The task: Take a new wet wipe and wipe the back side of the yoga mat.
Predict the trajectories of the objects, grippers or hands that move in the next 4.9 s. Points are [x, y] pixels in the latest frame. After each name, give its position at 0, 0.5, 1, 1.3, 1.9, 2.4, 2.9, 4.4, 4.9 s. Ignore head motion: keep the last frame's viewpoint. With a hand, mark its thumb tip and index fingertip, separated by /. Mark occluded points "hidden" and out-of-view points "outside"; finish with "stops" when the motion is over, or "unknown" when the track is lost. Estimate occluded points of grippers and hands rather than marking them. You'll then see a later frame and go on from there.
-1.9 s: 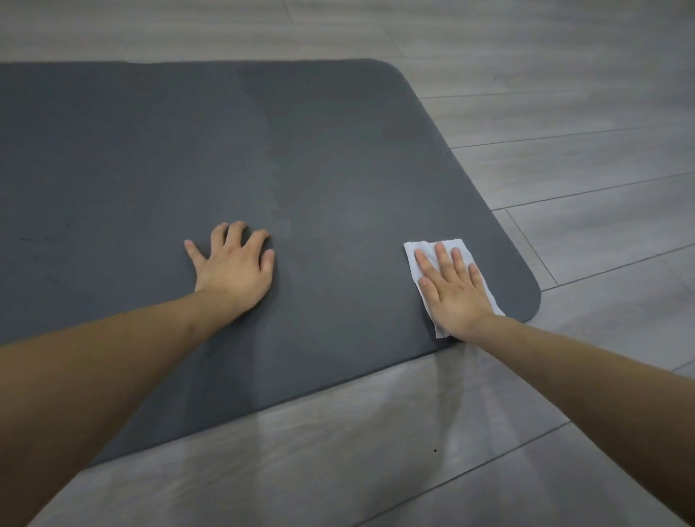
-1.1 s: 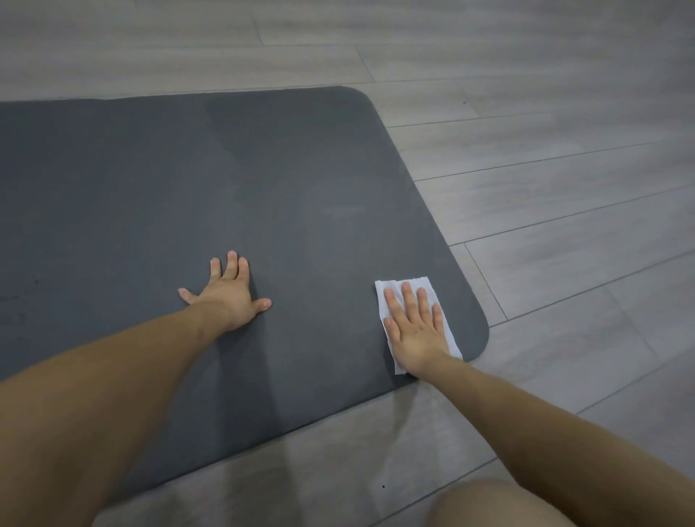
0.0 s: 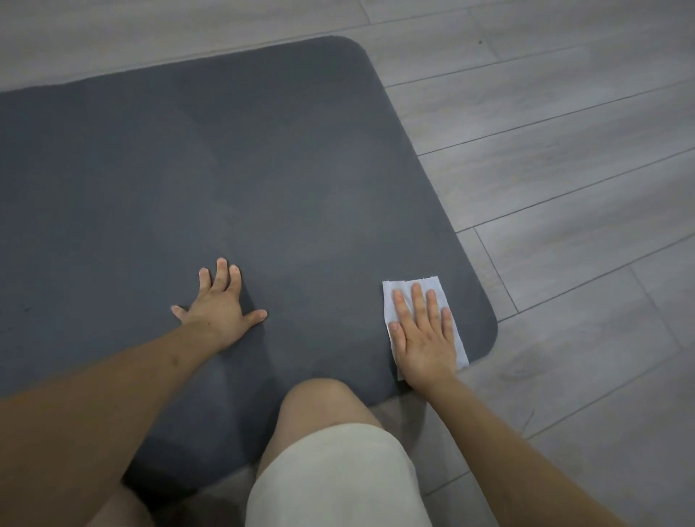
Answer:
white wet wipe: [421, 324] [420, 249] [365, 114] [332, 59] [307, 59] [305, 72] [309, 112] [363, 286] [297, 134]
left hand: [266, 308]/[234, 267] [263, 217]/[262, 207] [229, 132]/[223, 120] [231, 136]/[224, 126] [231, 140]/[222, 131] [233, 140]/[224, 132] [231, 138]/[226, 123] [237, 242]/[240, 227] [164, 126]/[162, 114]
right hand: [399, 321]/[403, 290] [397, 243]/[406, 217] [344, 109]/[349, 89] [312, 55]/[315, 36] [293, 64]/[283, 52] [297, 88]/[279, 73] [300, 131]/[291, 116] [343, 299]/[345, 269] [278, 139]/[276, 118]

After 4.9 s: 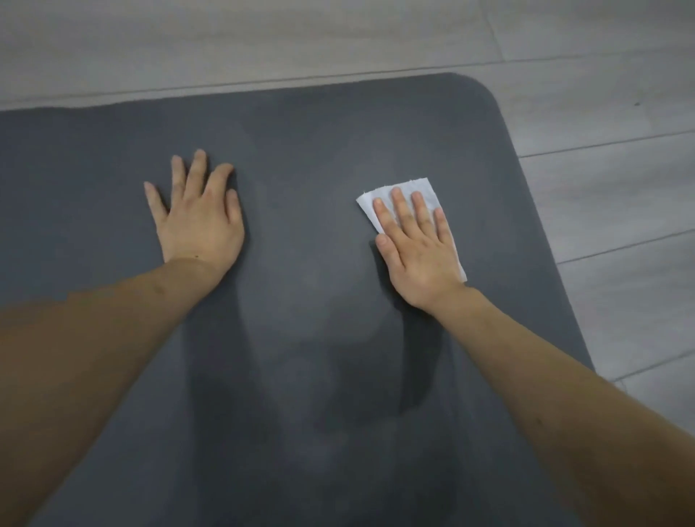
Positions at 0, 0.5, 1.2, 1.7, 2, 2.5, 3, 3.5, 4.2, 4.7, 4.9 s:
white wet wipe: [413, 230] [339, 106] [278, 114] [308, 213] [333, 306] [344, 433] [325, 393] [342, 423] [354, 517] [337, 479] [298, 447]
left hand: [229, 196]/[227, 173] [233, 198]/[227, 177] [227, 201]/[226, 176] [225, 203]/[228, 176] [226, 263]/[237, 231] [233, 394]/[233, 343] stops
right hand: [385, 235]/[384, 199] [314, 120]/[303, 92] [264, 143]/[240, 119] [307, 240]/[279, 220] [327, 333]/[299, 306] [321, 471]/[308, 418] [291, 416]/[294, 361] [305, 433]/[315, 380] outside [343, 473]/[352, 469] [327, 482]/[306, 455]

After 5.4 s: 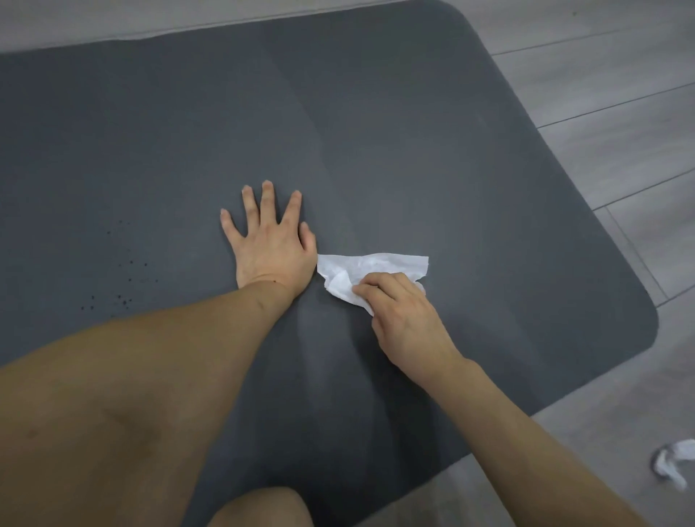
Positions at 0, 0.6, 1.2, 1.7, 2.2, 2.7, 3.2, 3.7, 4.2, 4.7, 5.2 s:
white wet wipe: [369, 278] [377, 282] [406, 298] [404, 301] [372, 206] [399, 261] [432, 360] [497, 319] [510, 361] [544, 377] [437, 386]
left hand: [300, 223]/[291, 193] [301, 223]/[292, 191] [299, 223]/[290, 192] [299, 224]/[290, 194] [299, 224]/[290, 192] [301, 226]/[292, 194] [302, 226]/[291, 196] [313, 239]/[309, 214] [337, 361]/[322, 316] stops
right hand: [390, 308]/[362, 289] [353, 331]/[347, 285] [381, 293]/[397, 259] [390, 307]/[370, 276] [348, 204]/[343, 173] [375, 255]/[374, 221] [423, 391]/[421, 346] [476, 333]/[474, 298] [490, 375]/[490, 335] [524, 393]/[522, 355] [422, 400]/[416, 355]

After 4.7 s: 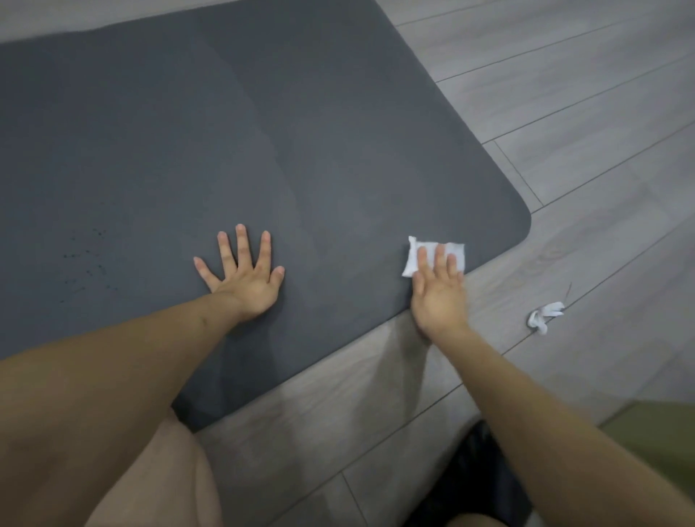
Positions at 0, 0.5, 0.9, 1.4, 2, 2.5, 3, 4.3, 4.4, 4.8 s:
white wet wipe: [435, 261] [352, 273] [309, 220] [245, 113] [193, 35] [98, 49] [118, 48] outside [41, 66] [85, 60]
left hand: [281, 266]/[265, 235] [279, 264]/[265, 231] [228, 234]/[232, 211] [153, 127]/[142, 104] [54, 56]/[47, 40] [51, 64]/[51, 50] [54, 65]/[51, 49] outside outside outside
right hand: [419, 272]/[423, 251] [341, 281]/[337, 254] [288, 223]/[286, 193] [223, 111]/[221, 87] [172, 30]/[176, 10] [69, 59]/[63, 36] [95, 51]/[97, 28] outside [11, 70]/[0, 47] [49, 54]/[53, 30]

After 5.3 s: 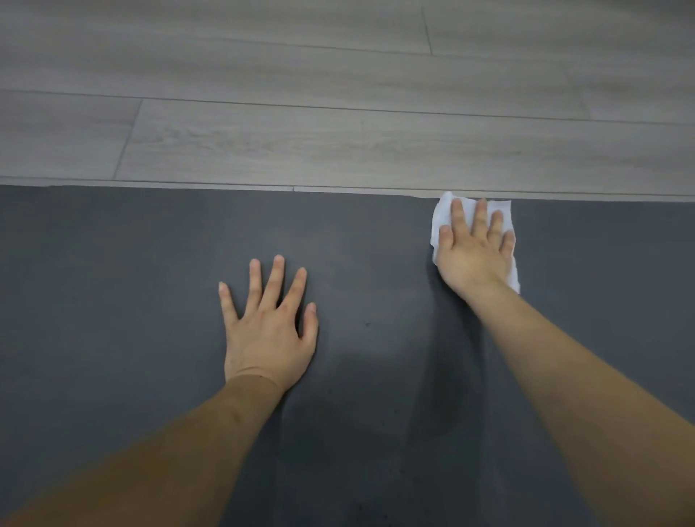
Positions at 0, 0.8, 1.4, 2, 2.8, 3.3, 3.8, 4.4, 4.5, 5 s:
white wet wipe: [476, 242] [399, 252] [531, 323] [436, 286] [431, 286] [464, 297] [392, 315] [438, 364] [471, 378] [390, 365]
left hand: [309, 303]/[299, 267] [308, 304]/[302, 271] [310, 304]/[301, 271] [304, 302]/[298, 269] [300, 303]/[300, 270] [299, 303]/[300, 269] [306, 306]/[301, 271] [344, 364]/[325, 320] [331, 387]/[307, 341] [323, 400]/[292, 355]
right hand: [449, 227]/[461, 202] [373, 247]/[379, 215] [504, 310]/[513, 277] [414, 281]/[415, 246] [399, 268]/[422, 239] [435, 289]/[443, 255] [359, 323]/[359, 281] [405, 375]/[398, 328] [442, 389]/[432, 340] [355, 375]/[353, 327]

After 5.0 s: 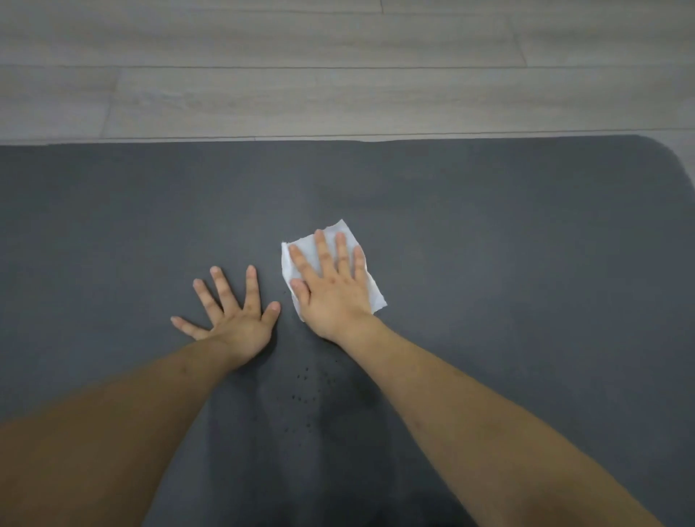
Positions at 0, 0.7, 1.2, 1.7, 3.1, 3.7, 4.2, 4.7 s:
white wet wipe: [330, 272] [315, 280] [336, 332] [372, 294] [490, 346] [490, 346] [417, 326] [322, 336]
left hand: [277, 300]/[253, 270] [277, 300]/[251, 268] [275, 301]/[250, 268] [277, 302]/[251, 270] [267, 353]/[258, 317] [270, 350]/[260, 314] [269, 351]/[258, 313] [255, 351]/[251, 314]
right hand: [300, 278]/[300, 244] [285, 292]/[280, 258] [305, 345]/[296, 308] [343, 298]/[342, 264] [470, 333]/[485, 302] [463, 330]/[479, 299] [393, 323]/[398, 287] [288, 349]/[286, 309]

